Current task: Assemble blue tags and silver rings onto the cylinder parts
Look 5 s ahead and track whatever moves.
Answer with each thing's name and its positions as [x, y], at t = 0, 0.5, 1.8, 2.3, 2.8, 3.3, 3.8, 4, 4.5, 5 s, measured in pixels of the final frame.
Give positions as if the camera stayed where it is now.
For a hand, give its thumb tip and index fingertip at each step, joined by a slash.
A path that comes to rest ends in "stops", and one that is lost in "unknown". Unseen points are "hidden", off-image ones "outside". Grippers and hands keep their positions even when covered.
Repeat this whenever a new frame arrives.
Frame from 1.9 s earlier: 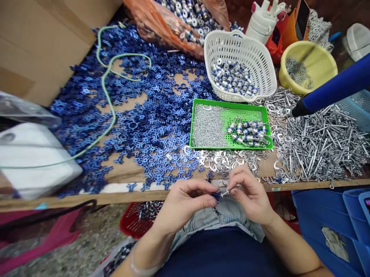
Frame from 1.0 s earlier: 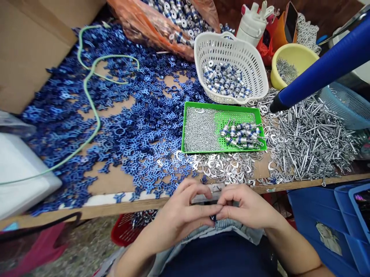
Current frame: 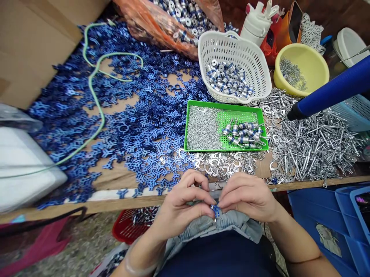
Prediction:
blue three-pronged tag: [215, 210] [208, 198] [210, 184] [154, 187] [147, 188] [147, 188] [148, 187] [150, 187] [175, 188] [181, 192]
left hand: [215, 211]/[215, 209] [206, 196]/[205, 196] [207, 187]/[206, 185] [156, 183]/[148, 183] [151, 185]/[141, 185] [150, 187]/[142, 188] [151, 186]/[144, 186] [151, 186]/[143, 186] [172, 190]/[165, 190] [173, 203]/[176, 202]
right hand: [222, 212]/[216, 213] [245, 160]/[238, 156] [218, 190]/[217, 188] [211, 173]/[206, 171] [197, 175]/[191, 173] [185, 171]/[187, 168] [199, 156]/[203, 153] [194, 140]/[198, 135] [171, 201]/[175, 194] [174, 196]/[185, 190]

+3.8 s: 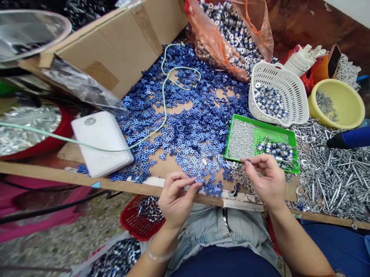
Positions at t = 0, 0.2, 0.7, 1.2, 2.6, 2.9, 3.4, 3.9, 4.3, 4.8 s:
blue three-pronged tag: [197, 182] [199, 181] [225, 188] [231, 193] hidden [242, 197] [252, 191] [256, 188] [253, 196] [251, 188]
silver open ring: hidden hidden [236, 193] [230, 190] hidden [244, 187] [256, 180] [253, 187] [248, 193] [247, 185]
silver cylinder with blue bands: hidden hidden hidden hidden hidden [288, 158] [294, 187] [271, 195] [261, 199] [258, 194]
left hand: [198, 181]/[196, 180] [199, 181]/[195, 180] [220, 189]/[220, 188] [220, 201]/[226, 201] unknown
right hand: [246, 164]/[249, 163] [245, 150]/[247, 146] [232, 198]/[233, 194] [233, 195]/[235, 192] [307, 164]/[298, 162] [296, 160]/[294, 160] [298, 185]/[293, 182] [286, 209]/[290, 199] [264, 204]/[263, 200] [256, 200]/[256, 197]

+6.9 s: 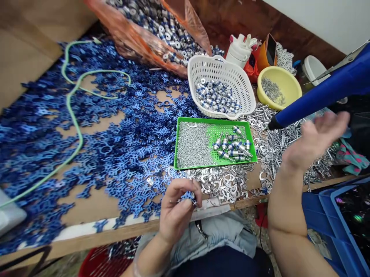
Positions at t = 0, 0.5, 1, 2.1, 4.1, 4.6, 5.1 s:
blue electric screwdriver: [325, 92] [314, 74] [287, 90] hidden hidden hidden [296, 131]
blue three-pronged tag: [191, 200] [197, 190] [196, 190] [209, 201] [213, 203] [209, 219] hidden
silver open ring: hidden hidden hidden [206, 208] [208, 211] [206, 223] hidden
silver cylinder with blue bands: hidden hidden hidden [214, 201] [218, 207] [214, 216] hidden
left hand: [189, 201]/[195, 194] [200, 185]/[203, 195] [199, 185]/[201, 195] [214, 204]/[216, 202] [218, 207]/[219, 209] [213, 228]/[219, 229] unknown
right hand: [304, 125]/[340, 111] [259, 106]/[262, 97] [245, 107]/[252, 100] unknown

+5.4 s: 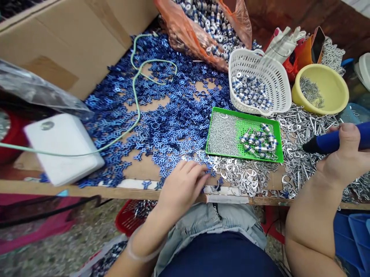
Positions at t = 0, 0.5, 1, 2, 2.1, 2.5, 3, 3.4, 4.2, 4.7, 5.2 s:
blue electric screwdriver: [341, 140] [360, 136] [303, 101] stops
blue three-pronged tag: hidden [211, 164] [218, 170] [234, 184] [233, 183] [241, 199] [241, 190] [239, 210] [224, 192] [236, 205] [233, 202]
left hand: [205, 176]/[205, 176] [209, 169]/[209, 166] unknown
right hand: [340, 130]/outside [336, 145]/outside [263, 172]/[261, 172] [253, 179]/[243, 172] [252, 180]/[243, 173] [246, 198]/[244, 195] [241, 193]/[238, 194] [239, 211]/[238, 208] [250, 168]/[246, 166] [245, 191]/[244, 180] [240, 198]/[242, 192]

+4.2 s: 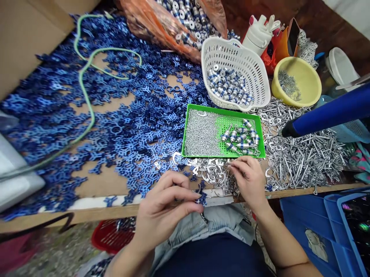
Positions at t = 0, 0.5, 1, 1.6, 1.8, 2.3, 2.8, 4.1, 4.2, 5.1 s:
blue three-pronged tag: [200, 200] [212, 213] [209, 211] [193, 200] [194, 203] [199, 193] [201, 193] [124, 177] [122, 178] [170, 204]
silver open ring: [176, 157] [176, 157] [176, 157] [176, 157] [176, 157] [176, 157] [176, 157] [176, 157] [174, 158] [173, 195]
left hand: [202, 202]/[199, 198] [214, 223]/[210, 213] [211, 218]/[207, 209] [193, 204]/[191, 199] [195, 205]/[193, 200] [200, 198]/[196, 193] [200, 198]/[196, 195] [129, 176]/[119, 179] [130, 176]/[118, 179] [166, 208]/[162, 211]
right hand: [232, 167]/[228, 166] [221, 198]/[222, 184] [217, 206]/[219, 198] [230, 170]/[228, 169] [220, 170]/[220, 167] [225, 187]/[227, 181] [205, 203]/[208, 197] [194, 164]/[185, 163] [179, 160]/[175, 160] [166, 204]/[175, 198]

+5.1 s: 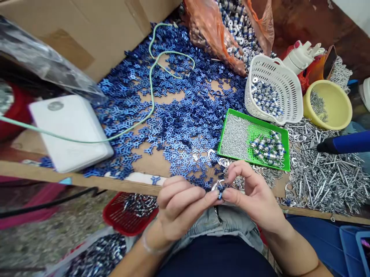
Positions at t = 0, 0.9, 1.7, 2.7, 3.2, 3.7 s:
blue three-pronged tag: [220, 192] [236, 208] [229, 185] [245, 197] [241, 190] [233, 181]
silver open ring: [218, 185] [228, 208] [229, 175] [236, 193] [236, 201] [234, 188]
silver cylinder with blue bands: hidden hidden [265, 140] [251, 199] [246, 196] hidden
left hand: [213, 195]/[213, 197] [234, 214]/[237, 211] [230, 188]/[236, 179] [243, 199]/[258, 189] [255, 188]/[249, 193] [239, 185]/[235, 183]
right hand: [222, 191]/[226, 187] [245, 204]/[241, 199] [270, 146]/[267, 146] [251, 205]/[253, 201] [246, 205]/[253, 210] [361, 136]/outside

